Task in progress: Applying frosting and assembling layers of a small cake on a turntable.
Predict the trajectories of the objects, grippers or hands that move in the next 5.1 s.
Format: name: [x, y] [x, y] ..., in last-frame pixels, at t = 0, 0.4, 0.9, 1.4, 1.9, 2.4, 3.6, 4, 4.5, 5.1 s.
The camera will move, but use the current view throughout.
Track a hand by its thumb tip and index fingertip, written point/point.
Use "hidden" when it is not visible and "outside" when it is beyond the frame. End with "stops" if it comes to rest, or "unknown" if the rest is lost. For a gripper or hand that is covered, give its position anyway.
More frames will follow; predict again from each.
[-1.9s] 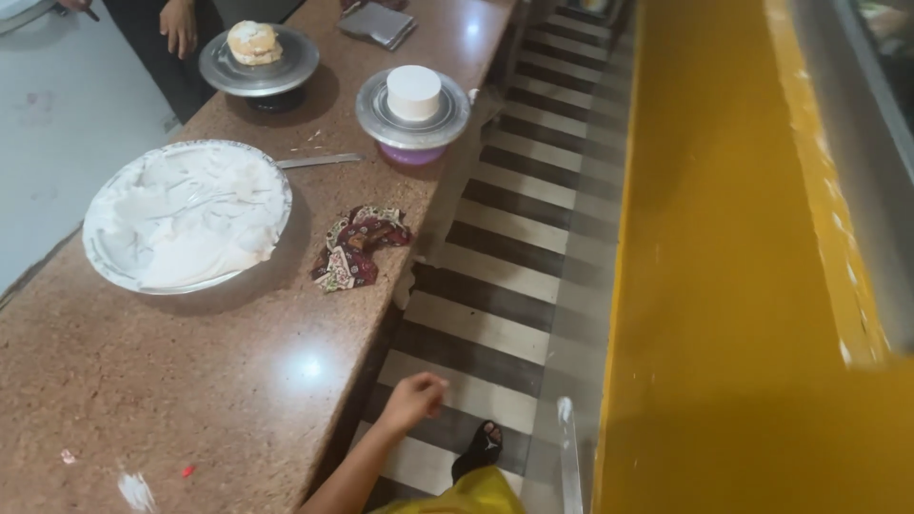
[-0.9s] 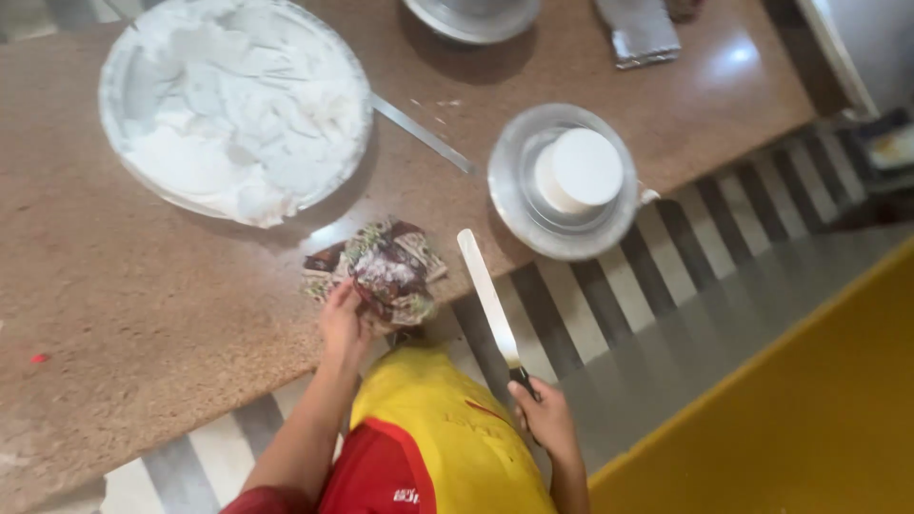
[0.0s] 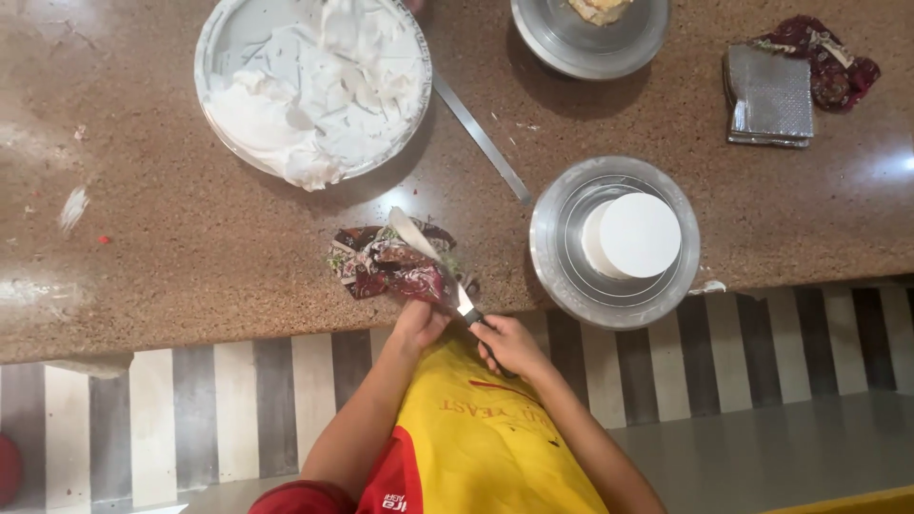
black-handled icing spatula: [446, 283] [461, 302] [505, 343] [520, 394] [600, 489] outside [706, 412] stops
crumpled maroon patterned cloth: [393, 263] [401, 263] [389, 258] [397, 265] [369, 262] stops
metal turntable with purple base: [614, 243] [614, 243] [614, 243] [614, 243] [600, 239] [587, 240] stops
left hand: [436, 277]/[446, 270] [444, 269]/[451, 266] [419, 258]/[434, 257] [429, 262]/[439, 259] [489, 246]/[493, 264] [525, 379]/[525, 378] [674, 433]/[693, 393] [671, 430]/[688, 391] [668, 427]/[685, 388] [666, 422]/[681, 386]
right hand: [477, 325]/[474, 336] [493, 348]/[491, 362] [541, 409]/[543, 430] [558, 464]/[562, 489] [601, 505]/[583, 501] outside [701, 414]/[694, 403] stops

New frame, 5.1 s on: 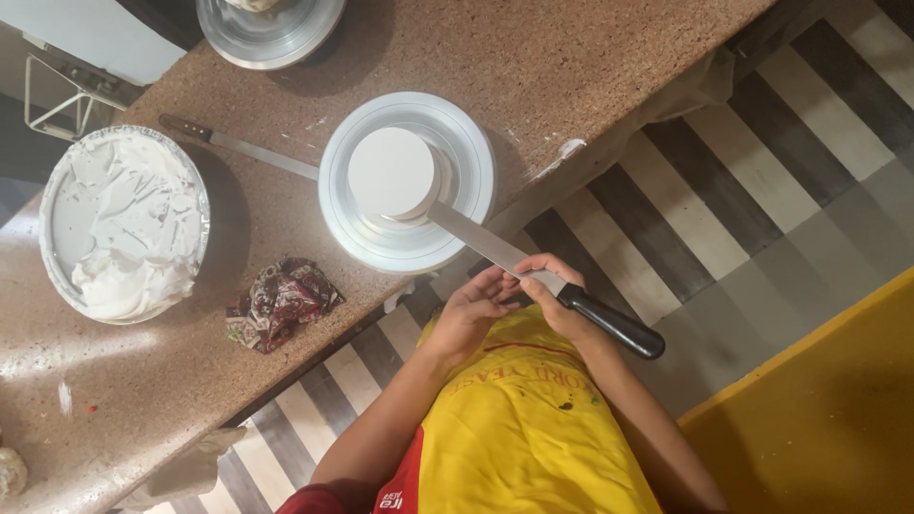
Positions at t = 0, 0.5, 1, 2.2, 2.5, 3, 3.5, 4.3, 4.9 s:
black-handled icing spatula: [536, 273] [825, 268] [719, 268] [866, 54] outside outside outside [746, 65] [527, 124]
square silver cake board: outside outside outside outside outside outside outside [505, 177] [371, 298]
left hand: [499, 310]/[511, 266] [429, 280]/[391, 251] [598, 206]/[600, 206] [539, 63]/[529, 65] [629, 15]/[619, 14] outside/[719, 10] [701, 33]/[704, 40] [465, 241]/[490, 239] [397, 298]/[408, 284]
right hand: [524, 281]/[519, 272] [793, 301]/[815, 279] [714, 295]/[726, 273] [869, 94]/[870, 75] outside outside outside [759, 83]/[754, 88] [545, 125]/[519, 107]

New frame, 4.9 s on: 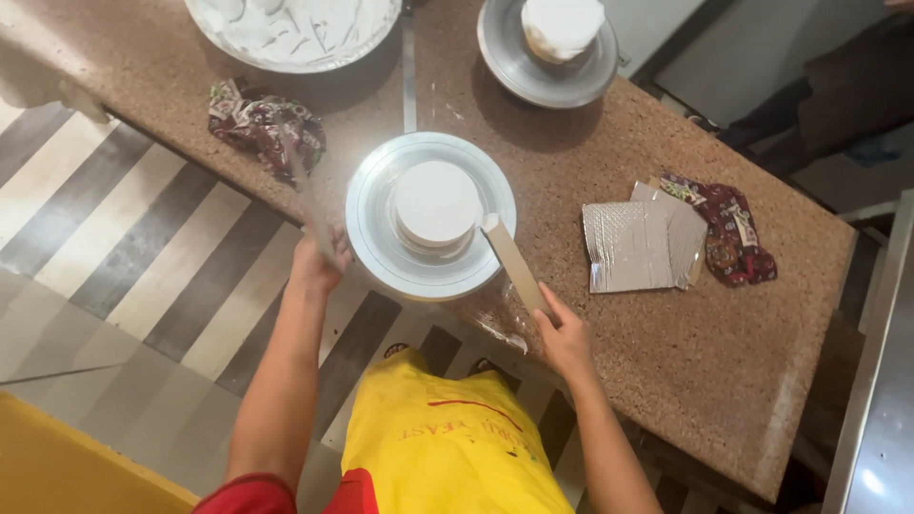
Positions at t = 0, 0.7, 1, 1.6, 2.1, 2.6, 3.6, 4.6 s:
black-handled icing spatula: [531, 297] [512, 311] [505, 328] [478, 324] [520, 333] [481, 291] [514, 304] [630, 447]
small white frosted cake: [436, 204] [436, 204] [436, 204] [436, 204] [436, 204] [431, 211] [473, 223] [619, 347]
square silver cake board: [311, 200] [320, 289] [370, 294] [418, 272] [296, 279] [289, 278] [283, 238] [612, 358]
left hand: [321, 223]/[341, 230] [315, 306]/[356, 285] [345, 298]/[376, 288] [381, 288]/[400, 290] [312, 307]/[341, 293] [306, 302]/[345, 291] [259, 280]/[276, 275] [548, 323]/[560, 345]
right hand: [536, 314]/[544, 284] [522, 332]/[522, 304] [519, 349]/[517, 321] [506, 360]/[499, 334] [536, 350]/[532, 333] [488, 293]/[481, 295] [527, 318]/[520, 307] [645, 477]/[635, 471]

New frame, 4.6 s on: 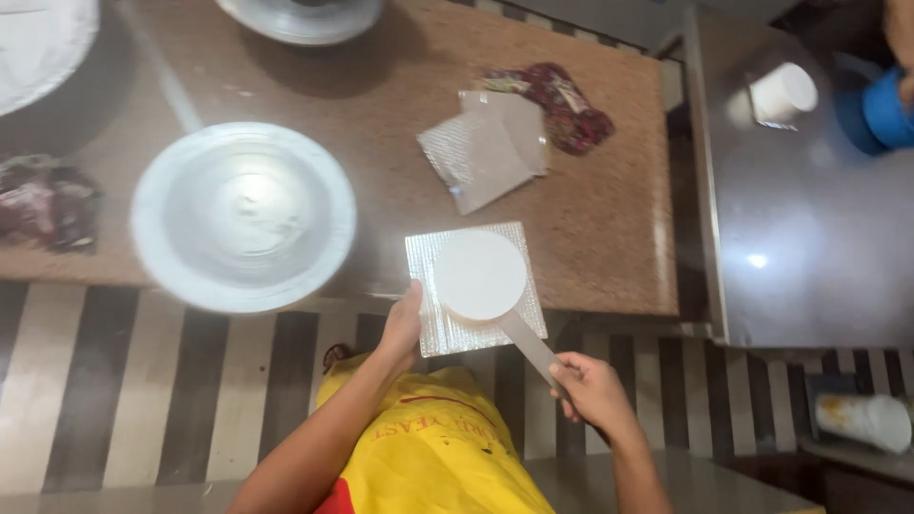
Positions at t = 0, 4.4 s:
black-handled icing spatula: [536, 350] [680, 496]
small white frosted cake: [478, 274] [774, 224]
square silver cake board: [474, 288] [770, 230]
left hand: [416, 282]/[441, 293] [694, 260]/[686, 203]
right hand: [556, 369]/[549, 367] [643, 470]/[639, 490]

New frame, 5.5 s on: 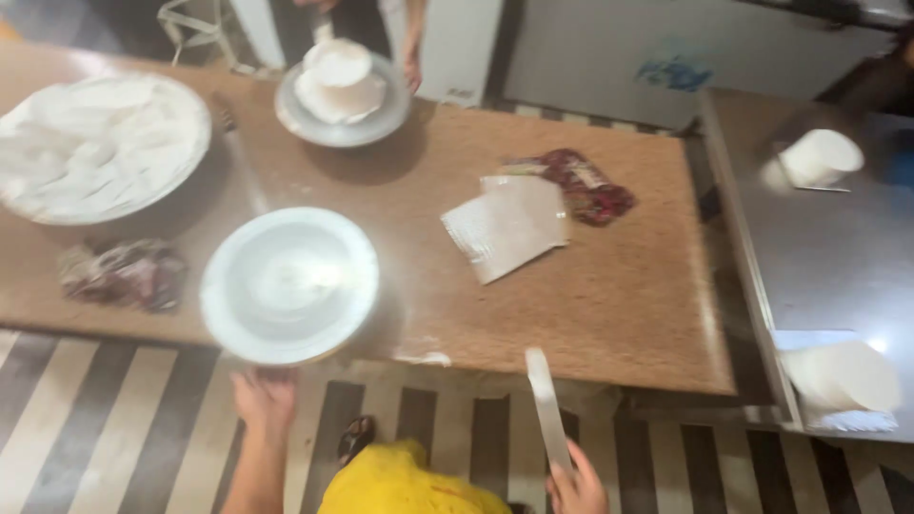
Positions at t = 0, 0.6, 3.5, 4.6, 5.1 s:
black-handled icing spatula: hidden [362, 315] outside outside [112, 463]
round sponge cake with cream smear: hidden hidden outside outside [158, 374]
left hand: [248, 365]/[273, 346] [249, 403]/[257, 396] outside outside [133, 361]/[147, 365]

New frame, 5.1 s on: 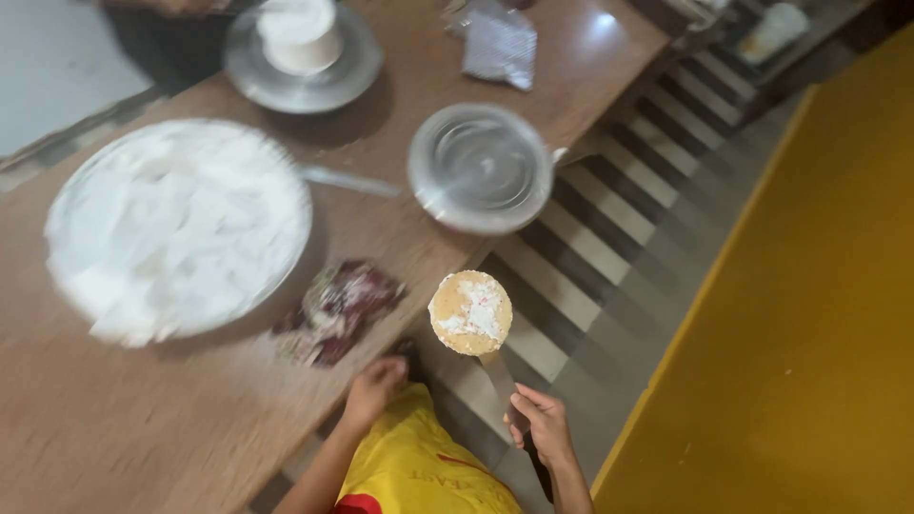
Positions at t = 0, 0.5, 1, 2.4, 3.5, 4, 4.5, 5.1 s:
black-handled icing spatula: [504, 388] [520, 233] [523, 199] [546, 164] [547, 138] [546, 154] [520, 123] [564, 150]
round sponge cake with cream smear: [470, 313] [486, 165] [465, 157] [479, 143] stops
left hand: [399, 366]/[404, 364] [431, 212]/[406, 191] [483, 186]/[419, 162] [484, 207]/[446, 187] [480, 207]/[448, 189] [469, 208]/[447, 196] [479, 206]/[458, 191] [462, 247]/[435, 258]
right hand: [513, 393]/[503, 395] [533, 242]/[524, 241] [536, 200]/[535, 199] [561, 178]/[549, 166] [560, 153]/[545, 136] [564, 169]/[553, 155] [546, 128]/[527, 118] [579, 164]/[571, 151]

